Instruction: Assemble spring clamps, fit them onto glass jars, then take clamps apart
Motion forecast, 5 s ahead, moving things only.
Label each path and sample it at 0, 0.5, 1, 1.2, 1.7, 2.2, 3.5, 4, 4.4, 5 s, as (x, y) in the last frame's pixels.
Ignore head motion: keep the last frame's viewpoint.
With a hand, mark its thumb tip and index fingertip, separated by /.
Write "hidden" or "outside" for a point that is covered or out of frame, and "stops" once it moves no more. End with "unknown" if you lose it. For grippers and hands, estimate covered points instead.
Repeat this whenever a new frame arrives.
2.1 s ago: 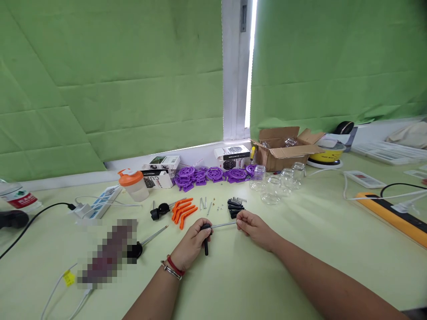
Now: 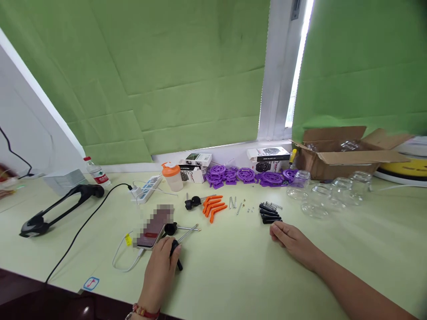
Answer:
black pump head with metal rod: (175, 248) hidden hidden hidden (176, 231) stops
black plastic pump head: (188, 205) (188, 205) (190, 204) (191, 196) (233, 217) (232, 221) (236, 227) stops
thin metal rod: hidden hidden hidden hidden (236, 202) (238, 202) (255, 225) stops
left hand: (179, 247)/(178, 240) (187, 218)/(187, 214) (193, 209)/(191, 204) (196, 199)/(192, 193) (238, 226)/(235, 211) (234, 211)/(231, 207) (244, 229)/(243, 225) stops
right hand: (273, 226)/(276, 240) (273, 226)/(277, 240) (273, 226)/(277, 239) (272, 226)/(276, 238) (248, 204)/(245, 204) (247, 202)/(245, 204) (270, 226)/(271, 227) (270, 225)/(272, 227) stops

